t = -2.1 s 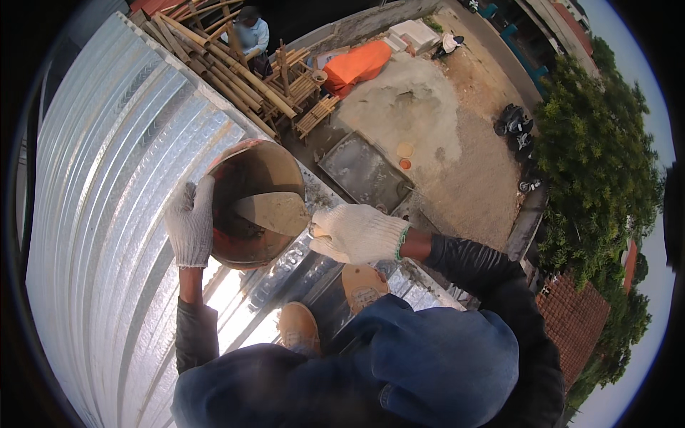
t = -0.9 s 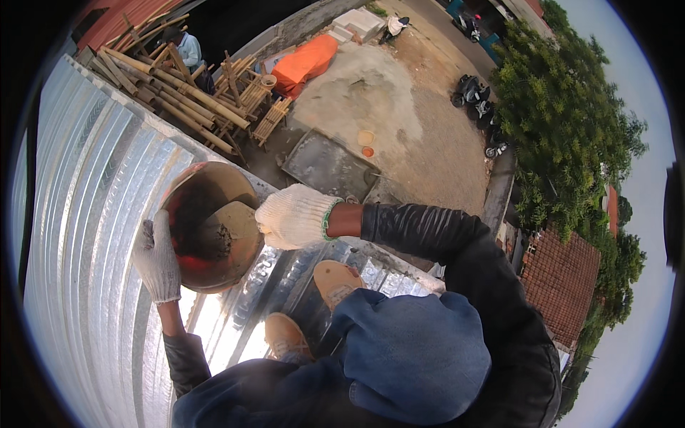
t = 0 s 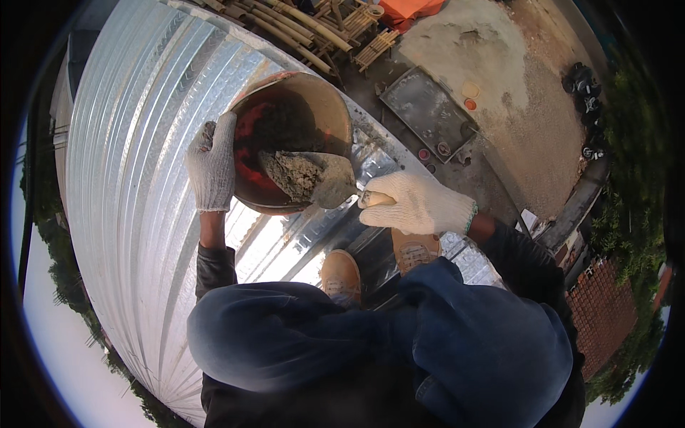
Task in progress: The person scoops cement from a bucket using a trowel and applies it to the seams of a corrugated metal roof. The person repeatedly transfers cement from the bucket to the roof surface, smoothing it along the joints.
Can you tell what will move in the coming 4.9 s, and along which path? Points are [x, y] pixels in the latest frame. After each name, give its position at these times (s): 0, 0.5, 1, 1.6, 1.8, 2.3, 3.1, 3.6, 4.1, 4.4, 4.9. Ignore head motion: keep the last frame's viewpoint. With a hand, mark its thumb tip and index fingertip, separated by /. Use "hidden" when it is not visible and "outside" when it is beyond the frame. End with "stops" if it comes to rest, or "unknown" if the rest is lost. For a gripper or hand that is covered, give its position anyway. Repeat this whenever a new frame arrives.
red plastic cement bucket: [290, 142] [243, 159] [229, 175] [232, 170] [235, 164] [238, 167] [242, 166] [243, 166] [244, 157] [272, 146] [316, 135]
pointed trowel with wooden handle: [327, 181] [431, 148] [413, 153] [382, 165] [392, 168] [418, 178] [414, 149] [388, 159] [402, 171] [429, 175] [386, 158]
left hand: [228, 116]/[232, 135] [184, 156]/[193, 153] [174, 169]/[182, 166] [181, 160]/[189, 159] [184, 151]/[193, 150] [185, 154]/[193, 153] [189, 152]/[197, 151] [189, 151]/[198, 151] [193, 143]/[202, 143] [210, 119]/[218, 127] [285, 110]/[269, 127]
right hand: [367, 219]/[379, 208] [450, 196]/[456, 193] [428, 201]/[433, 191] [411, 224]/[408, 191] [419, 232]/[419, 199] [446, 230]/[445, 214] [426, 199]/[426, 178] [405, 214]/[408, 197] [423, 220]/[420, 205] [454, 236]/[453, 217] [417, 209]/[422, 200]

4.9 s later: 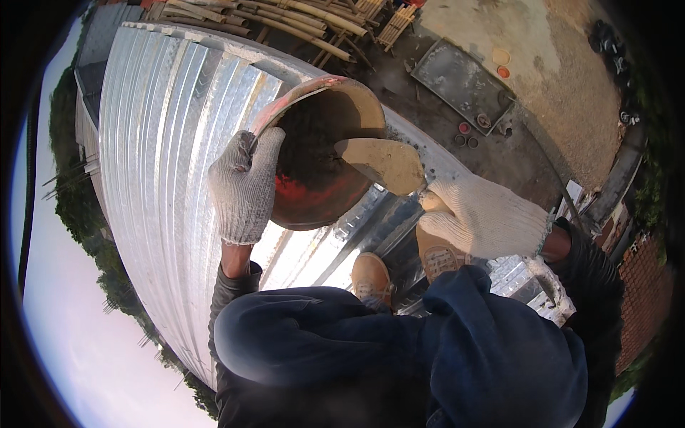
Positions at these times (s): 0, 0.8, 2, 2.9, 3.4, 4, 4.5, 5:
red plastic cement bucket: [319, 152] [318, 150] [274, 163] [280, 159] [280, 158] [281, 164] [289, 159] [302, 157]
pointed trowel with wooden handle: [395, 167] [342, 196] [406, 158] [399, 156] [438, 177] [437, 177] [464, 189] [388, 156]
left hand: [280, 134]/[271, 151] [260, 127]/[261, 146] [208, 165]/[219, 161] [216, 135]/[224, 144] [218, 129]/[225, 143] [220, 138]/[222, 157] [230, 129]/[228, 151] [254, 128]/[245, 151]
right hand: [430, 222]/[440, 208] [386, 244]/[387, 224] [426, 219]/[430, 198] [421, 218]/[423, 196] [467, 239]/[471, 219] [473, 231]/[474, 213] [509, 239]/[502, 221] [426, 216]/[428, 198]

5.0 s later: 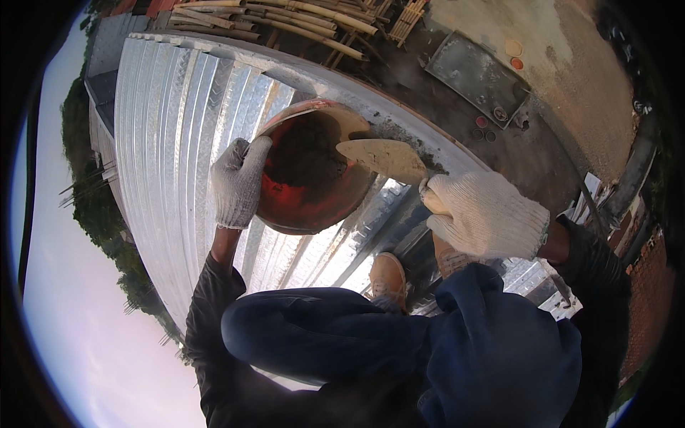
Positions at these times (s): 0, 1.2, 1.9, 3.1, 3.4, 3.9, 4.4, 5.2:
red plastic cement bucket: [315, 166] [306, 165] [290, 165] [277, 173] [280, 171] [281, 173] [281, 174] [329, 163]
pointed trowel with wooden handle: [398, 164] [371, 199] [422, 164] [435, 179] [443, 149] [451, 143] [445, 186] [401, 150]
left hand: [265, 140]/[259, 163] [243, 142]/[248, 159] [227, 151]/[239, 155] [221, 159]/[232, 159] [221, 158]/[232, 158] [222, 161]/[233, 160] [230, 162]/[240, 161] [267, 150]/[274, 163]
right hand: [437, 222]/[440, 204] [422, 254]/[425, 233] [446, 215]/[449, 196] [461, 233]/[460, 211] [467, 210]/[462, 191] [477, 204]/[475, 182] [471, 240]/[473, 220] [449, 213]/[445, 191]

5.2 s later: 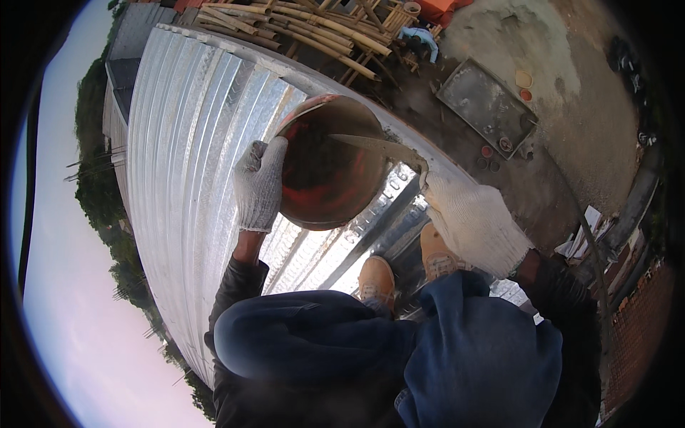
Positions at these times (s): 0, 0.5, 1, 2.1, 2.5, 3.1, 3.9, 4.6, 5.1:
red plastic cement bucket: [330, 162] [326, 168] [324, 174] [329, 190] [329, 194] [335, 195] [302, 188] [282, 201] [285, 204]
pointed trowel with wooden handle: [394, 153] [355, 187] [359, 186] [345, 215] [353, 183] [383, 195] [331, 202] [327, 89] [310, 82]
left hand: [276, 142]/[281, 156] [279, 150]/[286, 165] [293, 158]/[294, 177] [276, 196]/[283, 210] [299, 201]/[301, 210] [304, 203]/[306, 212] [240, 197]/[252, 194] [226, 209]/[241, 210] [232, 213]/[247, 212]
right hand: [435, 213]/[432, 192] [388, 221]/[381, 205] [381, 222]/[380, 208] [384, 252]/[383, 230] [385, 229]/[388, 206] [418, 227]/[433, 213] [374, 238]/[392, 224] [350, 114]/[374, 116] [332, 108]/[341, 102]

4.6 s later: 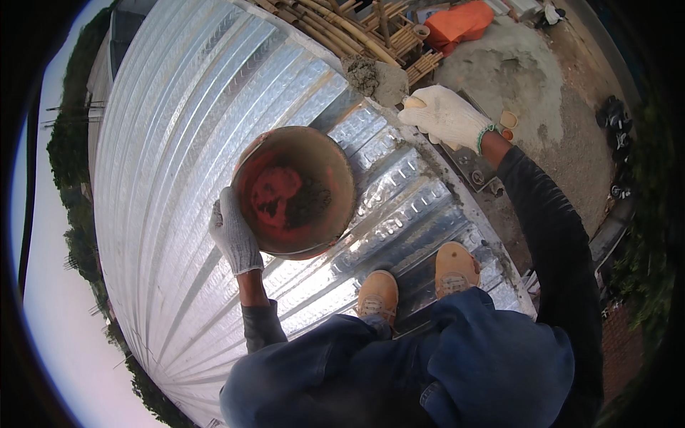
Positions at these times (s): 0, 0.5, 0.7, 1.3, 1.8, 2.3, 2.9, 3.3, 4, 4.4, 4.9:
pointed trowel with wooden handle: [384, 83] [356, 71] [348, 73] [375, 83] [357, 68] [354, 57] [351, 73] [377, 61] [369, 83] [362, 75] [340, 71]
left hand: [225, 189]/[241, 193] [234, 194]/[249, 198] [239, 191]/[253, 195] [235, 195]/[249, 196] [235, 192]/[250, 195] stops
right hand: [404, 116]/[423, 125] [372, 104]/[381, 102] [360, 111]/[363, 107] [401, 116]/[407, 108] [382, 100]/[389, 98] [366, 93]/[382, 84] [386, 106]/[384, 90] [394, 95]/[401, 90] [394, 121]/[395, 109] [400, 107]/[389, 96] [373, 97]/[366, 83]

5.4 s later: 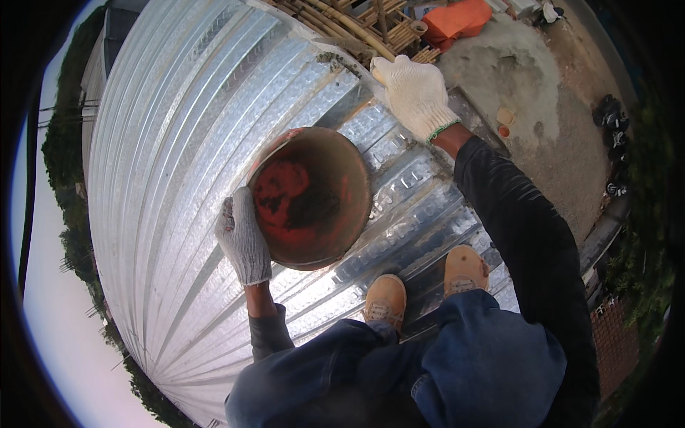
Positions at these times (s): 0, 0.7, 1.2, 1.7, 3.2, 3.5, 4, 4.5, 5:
red plastic cement bucket: [308, 198] [311, 197] [311, 196] [341, 189] [301, 204] [300, 206] [302, 207] [305, 205] [320, 190]
pointed trowel with wooden handle: [353, 60] [364, 45] [394, 84] [392, 156] [400, 75] [379, 73] [362, 65] [391, 72] [374, 177]
left hand: [240, 191]/[253, 195] [243, 187]/[256, 192] [240, 184]/[254, 189] [301, 194]/[304, 203] [219, 205]/[243, 210] [219, 206]/[242, 213] [220, 206]/[244, 211] [227, 202]/[248, 205] [249, 182]/[265, 188]
right hand: [381, 80]/[383, 69] [380, 78]/[385, 63] [427, 127]/[423, 109] [428, 186]/[419, 168] [433, 111]/[424, 86] [412, 93]/[413, 92] [391, 79]/[396, 74] [434, 92]/[430, 84] [436, 219]/[415, 186]

